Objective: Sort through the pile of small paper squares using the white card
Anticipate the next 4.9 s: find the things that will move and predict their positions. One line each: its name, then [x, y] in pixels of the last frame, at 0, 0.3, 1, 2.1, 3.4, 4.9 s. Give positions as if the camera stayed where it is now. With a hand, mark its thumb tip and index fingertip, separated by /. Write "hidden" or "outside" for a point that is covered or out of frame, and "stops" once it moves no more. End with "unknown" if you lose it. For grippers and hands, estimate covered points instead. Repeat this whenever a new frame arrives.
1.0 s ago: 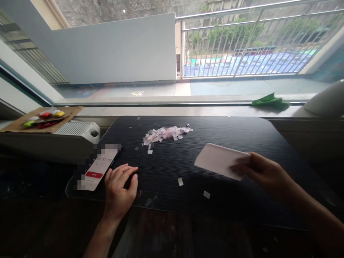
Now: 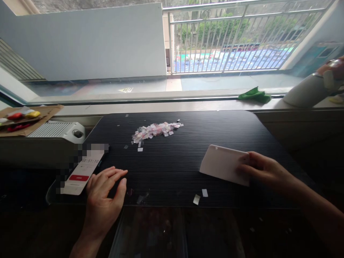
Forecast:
white card: [225, 165] [223, 181] [218, 152] [222, 195] [156, 183] [161, 176]
small paper square: [205, 193] [203, 198] [192, 164] hidden hidden hidden
left hand: [123, 179]/[128, 174] [130, 192]/[135, 186] [130, 193]/[134, 186] [124, 192]/[128, 185] [110, 209]/[119, 197] [110, 209]/[119, 197]
right hand: [235, 168]/[236, 165] [233, 181]/[235, 181] [228, 156]/[231, 153] [233, 194]/[232, 189] [164, 177]/[171, 179] [169, 173]/[171, 170]

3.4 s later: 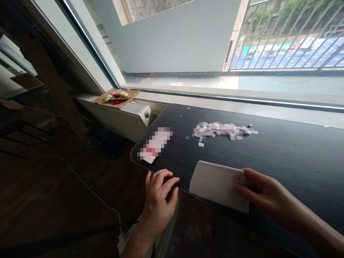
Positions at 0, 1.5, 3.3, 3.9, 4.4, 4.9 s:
white card: [219, 186] [230, 182] [233, 147] [252, 165] [226, 136] [212, 139]
small paper square: [201, 145] [201, 145] [201, 145] [217, 170] stops
left hand: [171, 186]/[179, 181] [170, 186]/[179, 180] [178, 190]/[184, 180] stops
right hand: [233, 185]/[239, 190] [245, 184]/[243, 181] [250, 150]/[245, 147] [271, 165]/[267, 162] [244, 141]/[238, 140] [227, 139]/[221, 138]

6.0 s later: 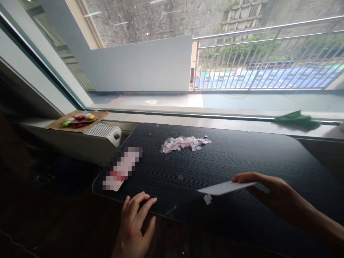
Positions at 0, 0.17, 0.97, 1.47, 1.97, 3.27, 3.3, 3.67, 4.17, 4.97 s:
white card: [226, 188] [224, 191] [263, 207] [263, 222] [278, 227] [220, 163] [218, 166] [205, 177] [190, 202] [218, 204]
small paper square: [207, 199] [207, 200] [233, 230] [234, 236] hidden hidden hidden hidden hidden hidden
left hand: [147, 214]/[155, 199] [147, 214]/[154, 199] [148, 213]/[154, 199] [150, 213]/[155, 200] [148, 213]/[154, 199] [148, 216]/[157, 200] [148, 217]/[157, 200] [147, 217]/[157, 199] [147, 217]/[157, 199] [159, 218]/[166, 208]
right hand: [242, 184]/[236, 184] [241, 186]/[236, 188] [282, 213]/[289, 219] [280, 224]/[288, 233] [297, 230]/[305, 241] [228, 170]/[227, 169] [228, 171]/[226, 171] [216, 175]/[218, 180] [202, 189]/[200, 196] [234, 197]/[237, 203]

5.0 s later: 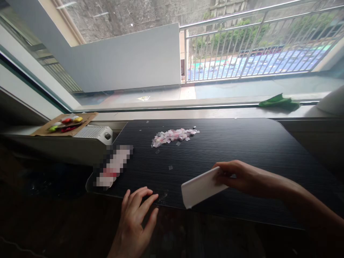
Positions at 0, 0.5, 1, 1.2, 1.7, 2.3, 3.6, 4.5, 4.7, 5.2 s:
white card: [204, 187] [209, 185] [234, 183] [222, 175] [198, 144] [186, 145] [187, 186] [179, 177] [180, 182] [184, 181]
left hand: [151, 207]/[158, 197] [169, 203]/[172, 180] [161, 206]/[169, 181] [160, 208]/[169, 182] [167, 167]/[162, 153] [148, 180]/[151, 169] [149, 182]/[153, 173] [146, 181]/[153, 173] stops
right hand: [217, 179]/[220, 184] [221, 177]/[225, 181] [244, 181]/[250, 185] [230, 172]/[234, 175] [208, 147]/[204, 146] [197, 149]/[193, 148] [194, 182]/[200, 188] [187, 171]/[191, 176] [186, 178]/[190, 182] [190, 180]/[197, 185]

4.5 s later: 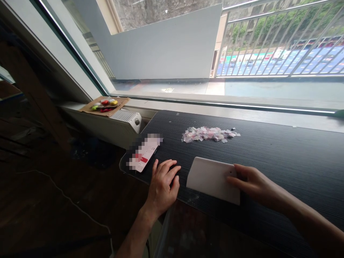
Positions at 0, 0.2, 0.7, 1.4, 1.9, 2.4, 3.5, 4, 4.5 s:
white card: [213, 181] [215, 187] [220, 188] [224, 200] [195, 130] [236, 172] [287, 203] [281, 211] [306, 224]
pile of small paper squares: [210, 135] [210, 135] [210, 135] [210, 135] [199, 134] [217, 153] [214, 150] stops
small paper square: hidden hidden hidden hidden hidden hidden [226, 184] [224, 189] [217, 186]
left hand: [175, 175]/[182, 168] [174, 175]/[182, 168] [174, 175]/[182, 169] [174, 175]/[182, 168] [173, 175]/[182, 168] [174, 175]/[181, 168] [176, 174]/[181, 168] [208, 196]/[220, 190] [214, 202]/[221, 194]
right hand: [225, 178]/[228, 183] [225, 186]/[228, 191] [232, 190]/[237, 197] [240, 190]/[239, 196] [201, 131]/[199, 130] [255, 180]/[244, 174] [304, 219]/[295, 211] [305, 221]/[291, 216] [325, 233]/[311, 224]

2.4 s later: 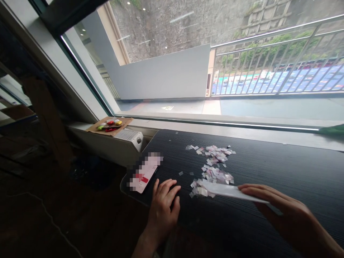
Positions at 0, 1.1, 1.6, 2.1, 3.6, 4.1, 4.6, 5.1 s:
white card: [232, 191] [283, 225] [280, 234] [303, 247] [308, 239] [253, 206] [307, 217] [291, 237]
small paper square: hidden [224, 205] [223, 211] [216, 207] [216, 207] [215, 208] [253, 241] [253, 241]
left hand: [173, 195]/[180, 188] [175, 194]/[180, 188] [207, 219]/[218, 211] [213, 225]/[220, 216] [202, 233]/[211, 228] [204, 235]/[209, 225] [202, 231]/[209, 224] [202, 231]/[209, 224]
right hand: [250, 200]/[239, 193] [300, 242]/[292, 234] [302, 245]/[291, 240] [321, 257]/[309, 248] [330, 244]/[325, 233] [267, 212]/[264, 202] [334, 224]/[330, 218] [305, 235]/[305, 237]

